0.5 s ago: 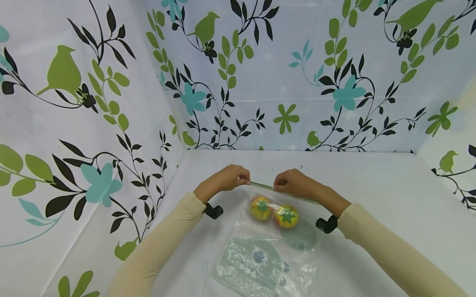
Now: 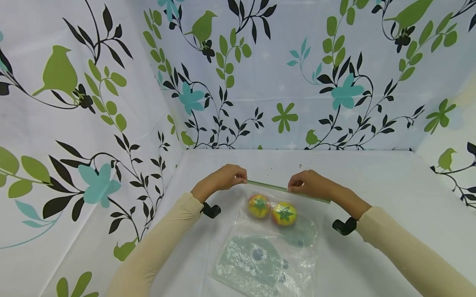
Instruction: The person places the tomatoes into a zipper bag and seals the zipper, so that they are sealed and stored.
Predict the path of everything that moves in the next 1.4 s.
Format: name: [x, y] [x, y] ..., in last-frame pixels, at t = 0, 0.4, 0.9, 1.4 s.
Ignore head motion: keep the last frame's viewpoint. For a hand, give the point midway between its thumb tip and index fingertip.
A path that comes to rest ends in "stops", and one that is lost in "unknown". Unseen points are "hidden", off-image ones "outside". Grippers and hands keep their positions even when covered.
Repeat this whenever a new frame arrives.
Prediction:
right hand: [285, 191] [296, 193] [310, 195] [315, 195]

